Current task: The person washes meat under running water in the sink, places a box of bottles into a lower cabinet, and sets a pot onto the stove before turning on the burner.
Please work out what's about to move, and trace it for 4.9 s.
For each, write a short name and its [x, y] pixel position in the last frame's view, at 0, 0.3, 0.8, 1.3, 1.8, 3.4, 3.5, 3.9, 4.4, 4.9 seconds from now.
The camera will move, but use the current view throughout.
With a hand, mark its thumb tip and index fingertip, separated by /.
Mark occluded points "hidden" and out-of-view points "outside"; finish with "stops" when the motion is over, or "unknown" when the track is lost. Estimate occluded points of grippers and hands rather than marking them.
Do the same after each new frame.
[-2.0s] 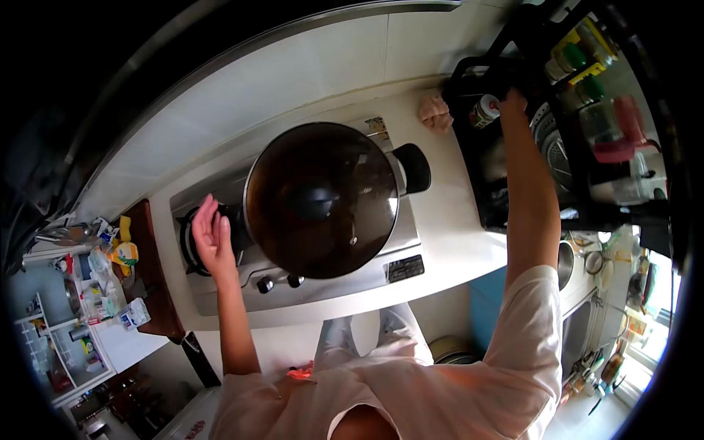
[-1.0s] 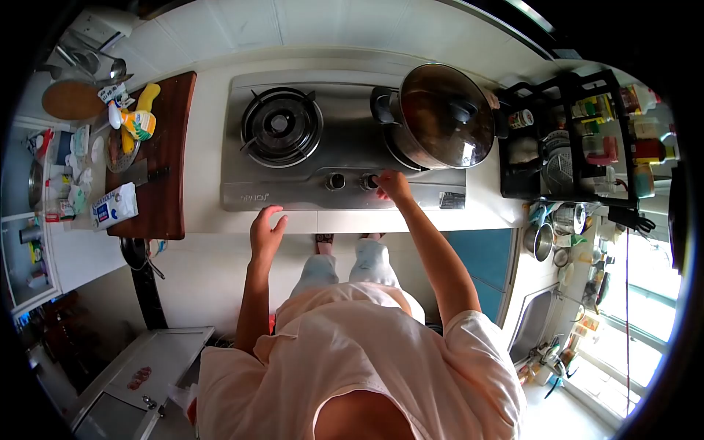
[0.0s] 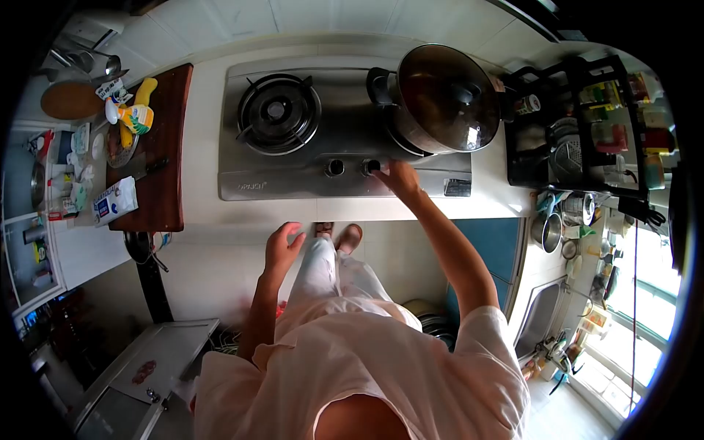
left hand: [303, 235]/[298, 226] [275, 232]/[271, 223] [220, 221]/[220, 214] [226, 227]/[225, 220] [221, 228]/[220, 222] [224, 235]/[224, 230] unknown
right hand: [376, 172]/[387, 172] [362, 167]/[378, 175] [371, 173]/[377, 170] [365, 173]/[371, 167] stops

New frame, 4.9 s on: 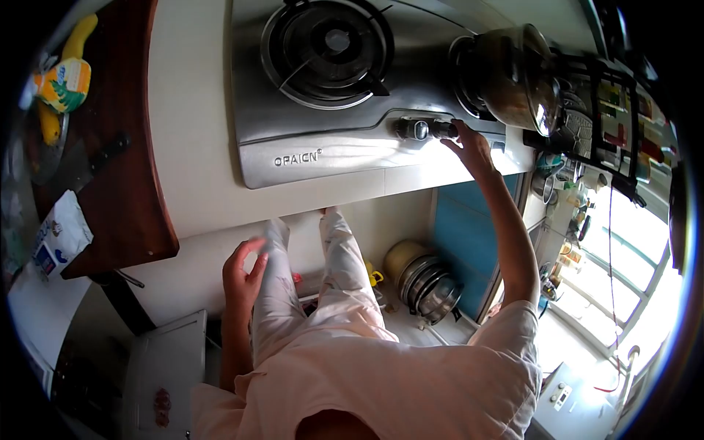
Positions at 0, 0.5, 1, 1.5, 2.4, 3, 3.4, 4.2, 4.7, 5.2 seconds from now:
left hand: [264, 255]/[261, 243] [277, 285]/[269, 270] [343, 306]/[339, 289] [427, 278]/[422, 264] [490, 232]/[487, 216] unknown
right hand: [446, 140]/[455, 126] [499, 150]/[507, 140] unknown

